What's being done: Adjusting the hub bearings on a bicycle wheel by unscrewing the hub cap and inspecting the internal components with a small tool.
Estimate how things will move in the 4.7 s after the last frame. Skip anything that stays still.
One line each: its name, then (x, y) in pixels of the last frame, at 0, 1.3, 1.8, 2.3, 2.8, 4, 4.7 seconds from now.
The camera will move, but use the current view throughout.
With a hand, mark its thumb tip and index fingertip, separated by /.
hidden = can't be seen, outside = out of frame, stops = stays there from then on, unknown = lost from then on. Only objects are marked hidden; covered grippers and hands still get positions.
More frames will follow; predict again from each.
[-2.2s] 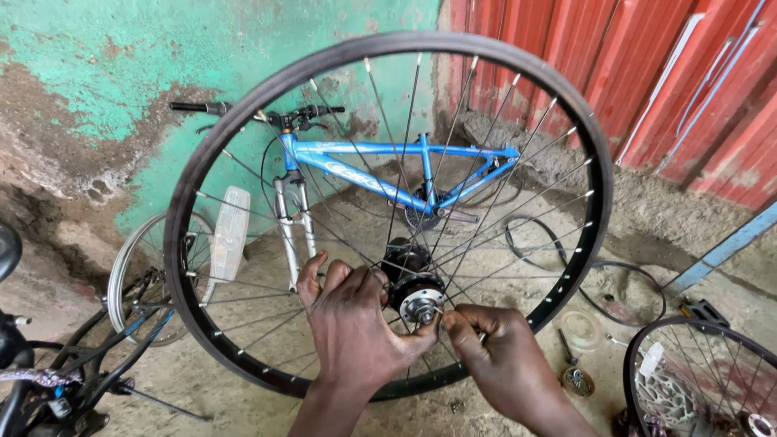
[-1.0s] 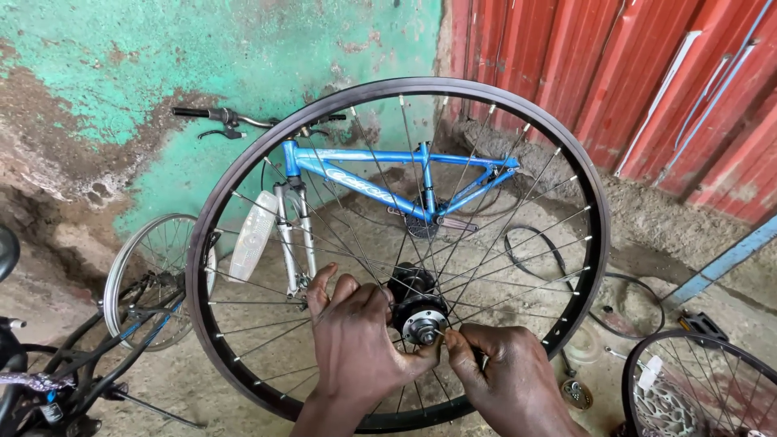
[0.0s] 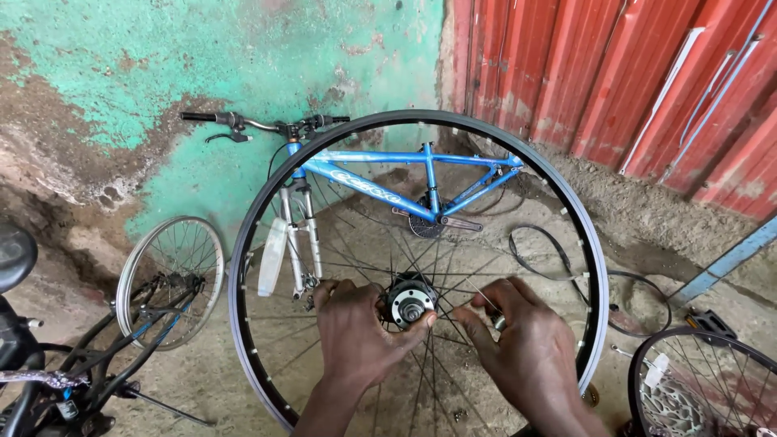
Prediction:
black-rimmed bicycle wheel with white reflector: (413, 291) (454, 283) (411, 288) (403, 279) (398, 278) (409, 295) (415, 312)
folding hex key multi-tool: (497, 319) (487, 324) (487, 331) (467, 337) (468, 342) (481, 337) (473, 345)
left hand: (433, 313)/(381, 314) (457, 297)/(418, 302) (444, 315)/(392, 305) (446, 325)/(399, 310) (450, 328)/(406, 309) (446, 339)/(394, 312) (445, 361)/(399, 328)
right hand: (457, 318)/(481, 314) (458, 326)/(480, 318) (468, 312)/(471, 331) (457, 329)/(456, 351) (459, 337)/(462, 355) (454, 326)/(450, 339) (441, 346)/(455, 352)

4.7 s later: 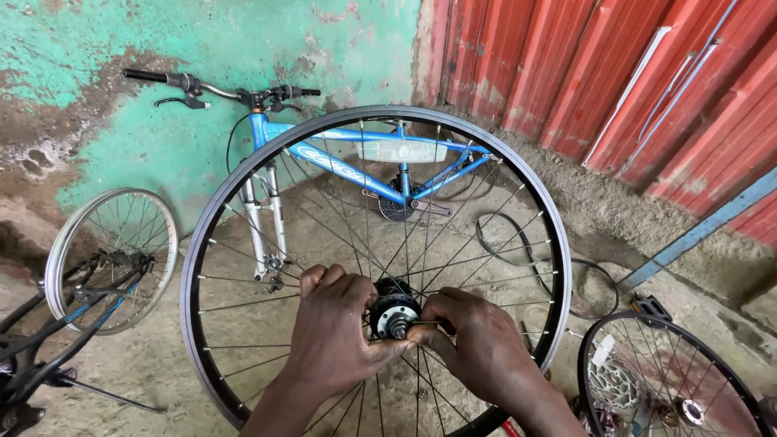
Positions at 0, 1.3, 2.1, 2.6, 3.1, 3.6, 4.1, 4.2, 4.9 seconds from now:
black-rimmed bicycle wheel with white reflector: (385, 294) (373, 265) (378, 240) (379, 234) (384, 245) (375, 244) (378, 257) (388, 266) (387, 289)
folding hex key multi-tool: (443, 327) (449, 316) (454, 322) (455, 323) (457, 327) (417, 323) (420, 329) stops
left hand: (413, 343)/(368, 310) (393, 321)/(335, 302) (400, 334)/(342, 301) (404, 335)/(342, 303) (410, 344)/(348, 310) (410, 344)/(360, 309) (416, 353)/(368, 312) (420, 354)/(369, 312) (414, 361)/(356, 320)
right hand: (411, 328)/(425, 333) (431, 312)/(429, 329) (423, 315)/(428, 331) (421, 315)/(422, 329) (423, 320)/(428, 336) (435, 318)/(429, 323) (461, 335)/(428, 328) (469, 334)/(434, 331) (436, 321)/(422, 338)

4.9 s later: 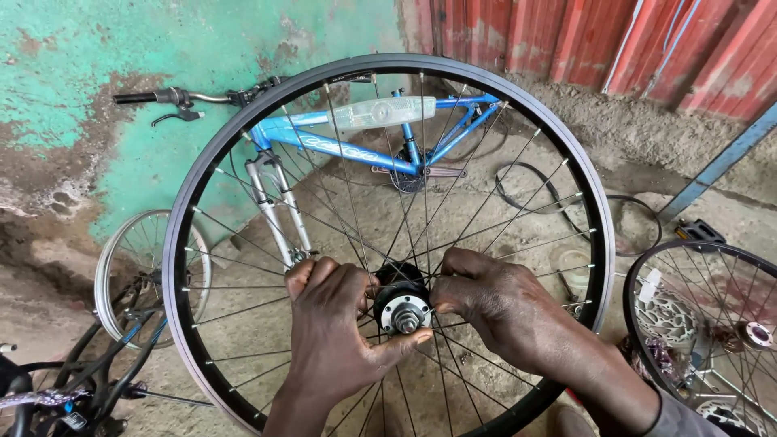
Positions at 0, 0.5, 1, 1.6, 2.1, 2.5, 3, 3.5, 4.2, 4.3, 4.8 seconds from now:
black-rimmed bicycle wheel with white reflector: (395, 269) (390, 272) (390, 268) (380, 254) (377, 253) (370, 244) (378, 253) (427, 262) (424, 248) (418, 240) (414, 212)
folding hex key multi-tool: (431, 310) (427, 317) (427, 308) (466, 313) (483, 297) (464, 304) (473, 291) (445, 264) (456, 277) stops
left hand: (433, 338)/(369, 306) (420, 332)/(357, 309) (426, 330)/(359, 308) (432, 324)/(375, 295) (432, 315)/(369, 291) (433, 310)/(363, 289) (441, 306)/(368, 286) (380, 246)/(370, 297) (379, 256)/(411, 256) (378, 259)/(405, 265) (397, 281)/(400, 261)
right hand: (447, 295)/(437, 314) (438, 305)/(441, 322) (436, 299)/(436, 317) (422, 301)/(437, 327) (448, 280)/(458, 309) (435, 292)/(443, 312) (444, 279)/(454, 301) (452, 267)/(454, 273) (440, 269)/(450, 272) (441, 270)/(448, 269) (432, 270)/(436, 276)

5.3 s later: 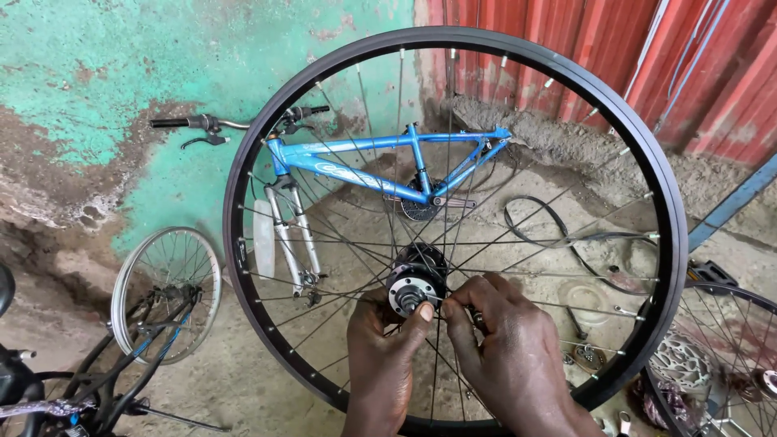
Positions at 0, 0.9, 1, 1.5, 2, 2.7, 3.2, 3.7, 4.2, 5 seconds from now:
black-rimmed bicycle wheel with white reflector: (437, 251) (452, 290) (450, 289) (438, 291) (440, 291) (435, 302) (436, 302) (444, 318) (444, 325) (432, 313)
folding hex key multi-tool: (476, 318) (487, 310) (490, 308) (486, 309) (488, 302) (487, 313) (488, 322) (489, 325) (487, 330) (482, 330)
left hand: (431, 303)/(415, 289) (450, 327)/(420, 297) (455, 334)/(418, 294) (449, 332)/(404, 291) (456, 340)/(405, 290) (463, 353)/(408, 299) (459, 353)/(409, 296) (458, 350)/(401, 286) (445, 353)/(395, 286) (434, 338)/(388, 285)
right hand: (450, 305)/(458, 310) (467, 306)/(469, 307) (468, 304)/(470, 309) (465, 303)/(467, 313) (462, 300)/(469, 313) (468, 307)/(481, 321) (476, 324)/(492, 335) (472, 329)/(489, 338) (470, 334)/(488, 340) (460, 319)/(470, 336)

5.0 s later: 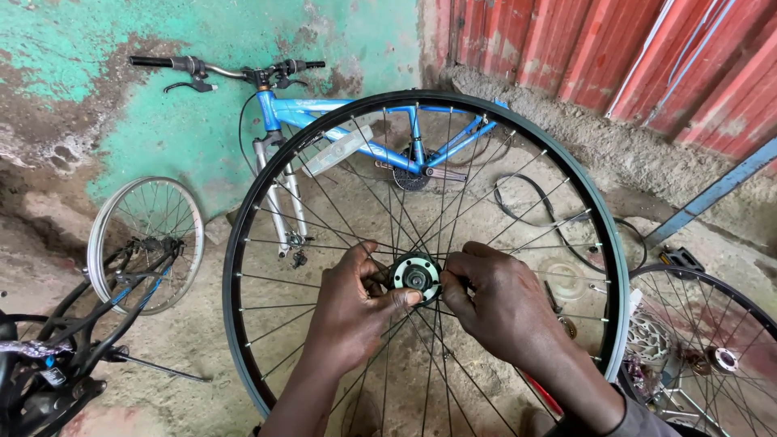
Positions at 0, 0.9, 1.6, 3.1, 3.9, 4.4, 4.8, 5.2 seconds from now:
black-rimmed bicycle wheel with white reflector: (420, 272) (413, 269) (411, 260) (411, 247) (405, 250) (399, 254) (402, 253) (406, 256)
folding hex key multi-tool: (467, 289) (436, 282) (448, 277) (476, 323) (480, 323) (473, 328) (474, 293) (461, 287)
left hand: (420, 295)/(377, 243) (398, 276)/(371, 251) (397, 274)/(370, 254) (405, 274)/(375, 252) (415, 280)/(380, 256) (415, 289)/(379, 264) (412, 287)/(367, 254) (415, 282)/(364, 246)
right hand: (447, 278)/(455, 294) (439, 284)/(446, 291) (456, 274)/(448, 298) (427, 271)/(443, 274) (435, 271)/(446, 275) (430, 276)/(440, 283) (427, 271)/(443, 278) (442, 279)/(446, 299)

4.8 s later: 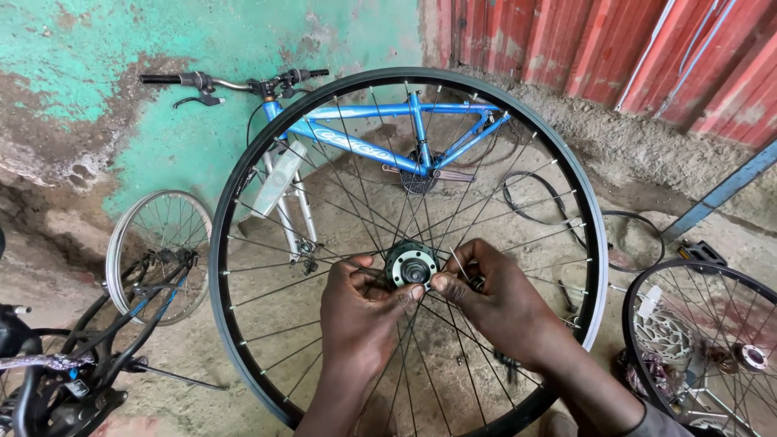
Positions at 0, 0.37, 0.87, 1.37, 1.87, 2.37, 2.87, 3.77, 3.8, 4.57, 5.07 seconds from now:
black-rimmed bicycle wheel with white reflector: (409, 259) (413, 262) (418, 260) (419, 260) (416, 258) (420, 256) (425, 258) (418, 258) (416, 256) (384, 240) (383, 239)
folding hex key multi-tool: (483, 297) (470, 292) (468, 289) (467, 289) (468, 292) (470, 288) (471, 287) (477, 283) stops
left hand: (420, 293)/(375, 261) (423, 288)/(371, 253) (415, 284)/(372, 255) (415, 282)/(374, 257) (414, 280)/(372, 256) (416, 279)/(374, 255) (423, 281)/(383, 259) (413, 280)/(376, 257) (413, 281)/(377, 256) (422, 286)/(374, 246) (427, 295)/(388, 245)
right hand: (434, 277)/(451, 283) (450, 284)/(455, 305) (454, 286)/(455, 297) (452, 283)/(454, 298) (443, 281)/(446, 299) (441, 278)/(441, 294) (445, 277)/(447, 292) (450, 271)/(454, 288) (451, 269)/(456, 288) (456, 274)/(452, 276) (457, 281)/(452, 285)

